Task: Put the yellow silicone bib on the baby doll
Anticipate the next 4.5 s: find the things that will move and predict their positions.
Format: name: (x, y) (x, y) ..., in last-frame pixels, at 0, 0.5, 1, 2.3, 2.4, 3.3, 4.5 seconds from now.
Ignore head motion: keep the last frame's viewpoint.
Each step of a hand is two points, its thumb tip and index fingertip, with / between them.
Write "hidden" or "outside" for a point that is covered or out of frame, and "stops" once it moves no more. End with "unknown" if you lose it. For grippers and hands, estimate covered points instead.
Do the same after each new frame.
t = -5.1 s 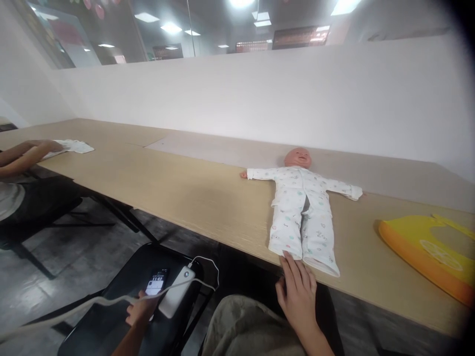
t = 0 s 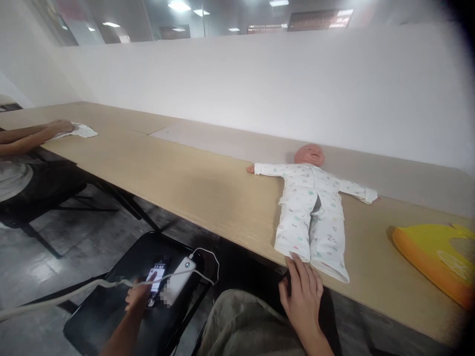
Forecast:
right hand: (287, 276)/(288, 260) (287, 276)/(287, 259) (287, 276)/(288, 259) (288, 277)/(288, 257) (288, 276)/(287, 257) (290, 277)/(287, 254) (316, 281)/(318, 257)

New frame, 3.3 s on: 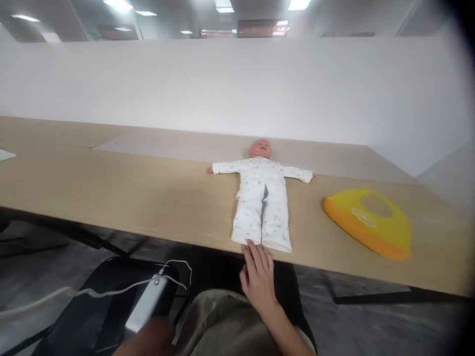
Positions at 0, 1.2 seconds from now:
left hand: (179, 335)/(180, 337) (256, 253)/(258, 237)
right hand: (250, 266)/(243, 246) (270, 263)/(268, 241)

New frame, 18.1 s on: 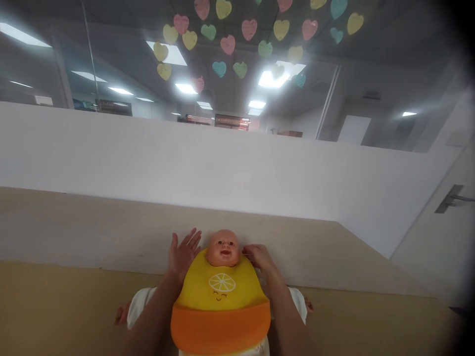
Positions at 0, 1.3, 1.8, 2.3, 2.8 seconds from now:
yellow silicone bib: hidden (216, 302) (214, 316) (218, 317) (220, 310)
left hand: (177, 232)/(195, 229) (176, 332)/(187, 313) (157, 352)/(176, 326) outside/(182, 333) (137, 339)/(151, 307)

